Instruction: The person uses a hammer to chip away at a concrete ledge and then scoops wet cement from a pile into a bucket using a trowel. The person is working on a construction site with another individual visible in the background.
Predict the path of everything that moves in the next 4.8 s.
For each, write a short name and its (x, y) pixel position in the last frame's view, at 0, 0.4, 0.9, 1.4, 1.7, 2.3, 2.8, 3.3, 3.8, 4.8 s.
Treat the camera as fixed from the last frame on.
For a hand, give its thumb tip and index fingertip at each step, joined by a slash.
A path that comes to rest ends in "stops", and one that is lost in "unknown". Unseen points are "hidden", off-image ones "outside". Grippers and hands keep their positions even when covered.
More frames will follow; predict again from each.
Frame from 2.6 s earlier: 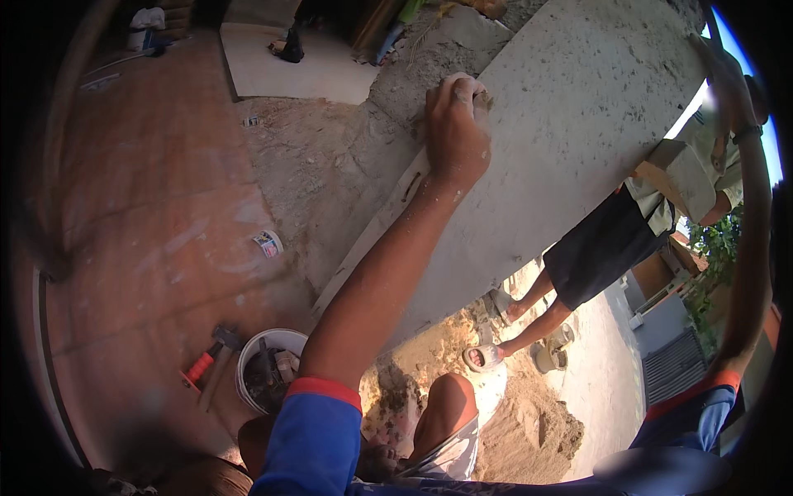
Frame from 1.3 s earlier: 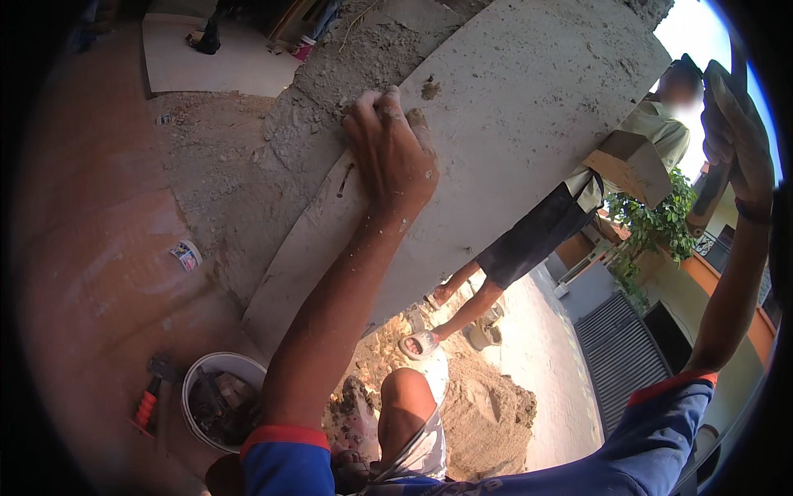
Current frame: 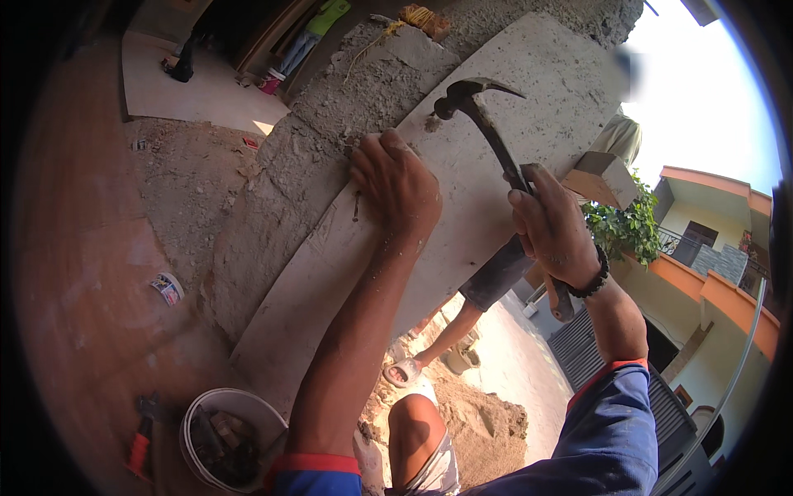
claw hammer: (506, 159) (537, 138) (520, 144) (599, 108) (600, 102) (568, 106) (552, 178) (533, 192) (527, 200) (421, 199)
left hand: (405, 162)/(391, 139) (409, 163)/(394, 140) (409, 152)/(398, 138) (415, 152)/(403, 137) (414, 150)/(401, 136) (410, 150)/(398, 135) (440, 181)/(432, 156) (355, 215)/(349, 189) (354, 190)/(349, 184) (356, 198)/(356, 181)
right hand: (519, 196)/(517, 187) (531, 176)/(528, 176) (523, 169)/(535, 174) (556, 148)/(560, 161) (578, 137)/(577, 157) (539, 147)/(554, 157) (553, 206)/(561, 225) (539, 215)/(544, 215) (534, 226)/(537, 223) (458, 207)/(473, 197)

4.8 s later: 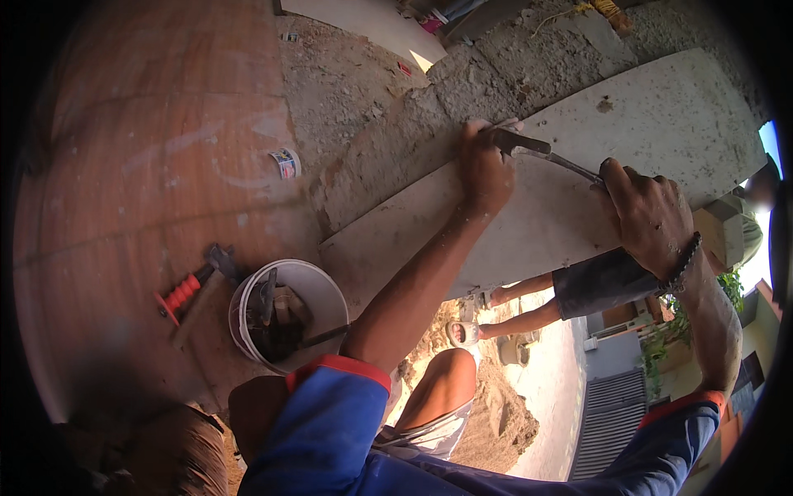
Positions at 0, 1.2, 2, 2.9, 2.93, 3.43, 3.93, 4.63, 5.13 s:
claw hammer: (575, 167) (647, 195) (610, 203) (614, 208) (613, 210) (615, 197) (591, 271) (485, 372) (410, 399)
left hand: (508, 146)/(514, 131) (500, 148)/(488, 131) (593, 203)/(568, 211) (467, 188)/(464, 190) (464, 192)/(461, 195) (411, 194)/(406, 201) (351, 196)/(353, 176) (371, 220)/(367, 204) (300, 205)/(302, 197)
right hand: (603, 189)/(619, 186) (652, 222)/(663, 220) (632, 228)/(638, 221) (631, 229)/(634, 207) (632, 229)/(633, 205) (624, 215)/(621, 216) (593, 291)/(601, 264) (475, 381)/(474, 377) (408, 421)/(409, 422)

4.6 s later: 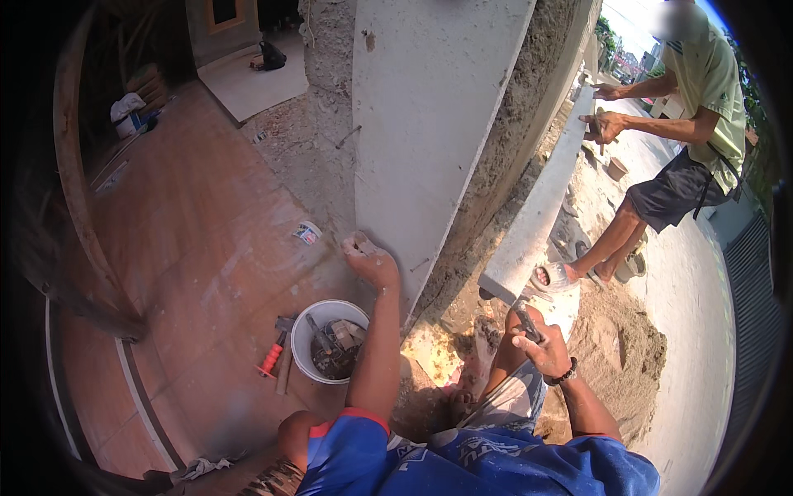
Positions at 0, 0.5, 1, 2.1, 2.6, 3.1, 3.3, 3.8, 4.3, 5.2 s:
claw hammer: (528, 325) (478, 372) (488, 359) (494, 304) (484, 295) (490, 290) (520, 320) (350, 250) (359, 239) (359, 240)
left hand: (367, 242)/(357, 233) (332, 256)/(331, 249) (340, 259)/(335, 254) (372, 259)/(362, 254) (367, 257)/(364, 255) (373, 262)/(368, 261) (378, 265)/(376, 263) (383, 260)/(379, 259) stops
right hand: (517, 338)/(521, 333) (479, 395)/(481, 395) (486, 378)/(489, 382) (475, 302)/(479, 307) (467, 296)/(476, 304) (475, 298)/(482, 303) (496, 332)/(503, 331) (373, 245)/(361, 237) (367, 238)/(365, 230) (374, 234)/(377, 225)

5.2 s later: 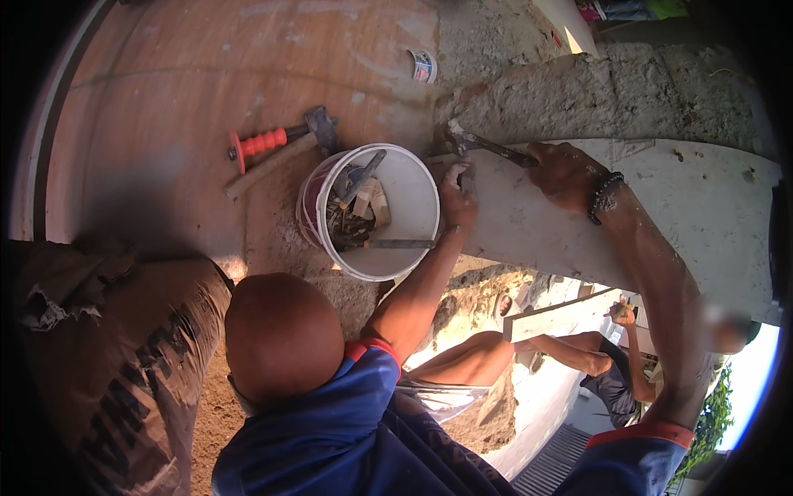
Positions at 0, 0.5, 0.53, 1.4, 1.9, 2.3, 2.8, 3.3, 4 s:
claw hammer: (511, 155) (490, 162) (493, 166) (488, 135) (481, 166) (480, 158) (476, 145) (509, 165) (497, 142)
left hand: (470, 178)/(468, 168) (473, 176)/(470, 166) (474, 177)/(471, 168) (469, 176)/(469, 169) (472, 181)/(472, 171) (471, 185)/(468, 168) (458, 195)/(439, 167) stops
right hand: (535, 173)/(538, 168) (521, 179)/(525, 164) (521, 180)/(525, 166) (527, 166)/(523, 142) (515, 183)/(517, 164) (528, 184)/(530, 166) (524, 180)/(527, 166) (540, 178)/(543, 166) (534, 169)/(533, 155)

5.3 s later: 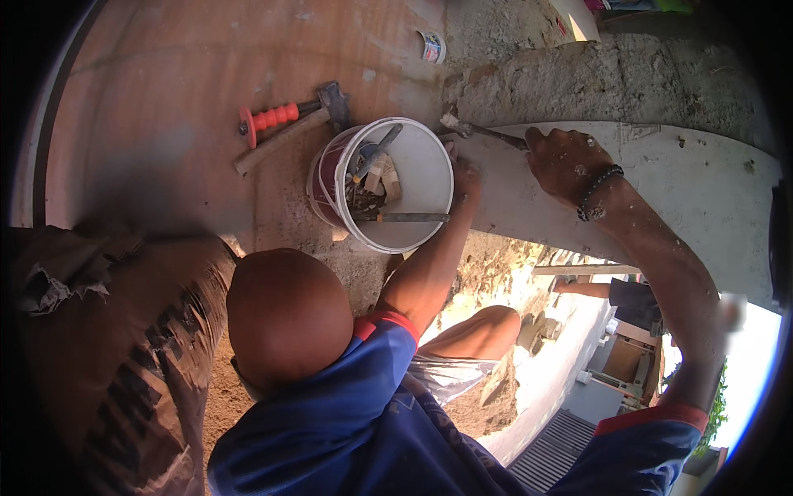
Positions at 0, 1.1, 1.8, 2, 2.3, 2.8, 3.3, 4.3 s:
claw hammer: (508, 140) (561, 108) (488, 322) (479, 316) (466, 312) (476, 298) (477, 285) (436, 223)
left hand: (460, 163)/(446, 143) (450, 159)/(441, 136) (422, 163)/(419, 146) (407, 161)/(407, 153) (400, 160)/(400, 160) (403, 159)/(403, 163) (422, 190)/(415, 191) (436, 209)/(433, 192)
right hand: (537, 154)/(545, 145) (590, 157)/(597, 144) (494, 349)/(493, 342) (478, 343)/(472, 340) (466, 337)/(453, 332) (472, 322)/(461, 328) (464, 311)/(472, 293) (421, 207)/(435, 197)

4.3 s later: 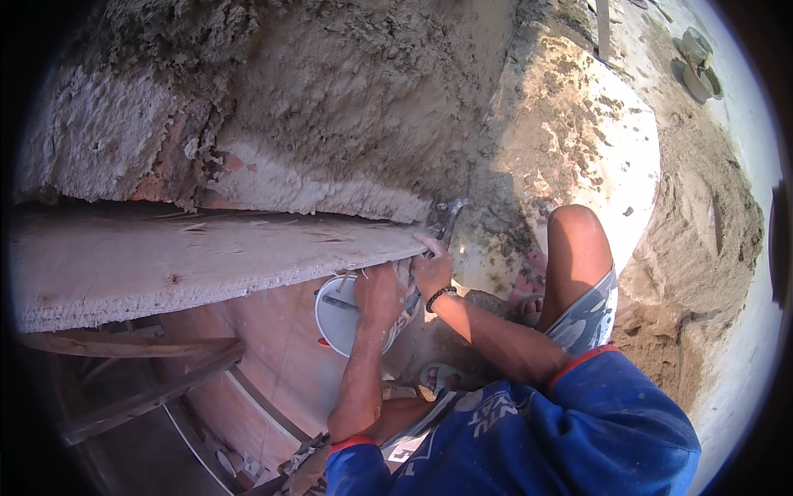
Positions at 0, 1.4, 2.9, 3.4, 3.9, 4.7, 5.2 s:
claw hammer: (444, 242) (446, 234) (438, 236) (496, 248) (404, 286) (371, 259) (363, 268)
left hand: (402, 270)/(392, 262) (371, 249)/(373, 245) (395, 232)/(387, 231) (392, 221)/(393, 218) (414, 203)/(406, 198) (410, 196)/(400, 190) (407, 196)/(404, 191)
right hand: (416, 259)/(415, 238) (406, 251)/(421, 236) (414, 248)/(428, 236) (489, 270)/(493, 238) (455, 315)/(418, 280) (408, 266)/(375, 249) (394, 277)/(361, 260)

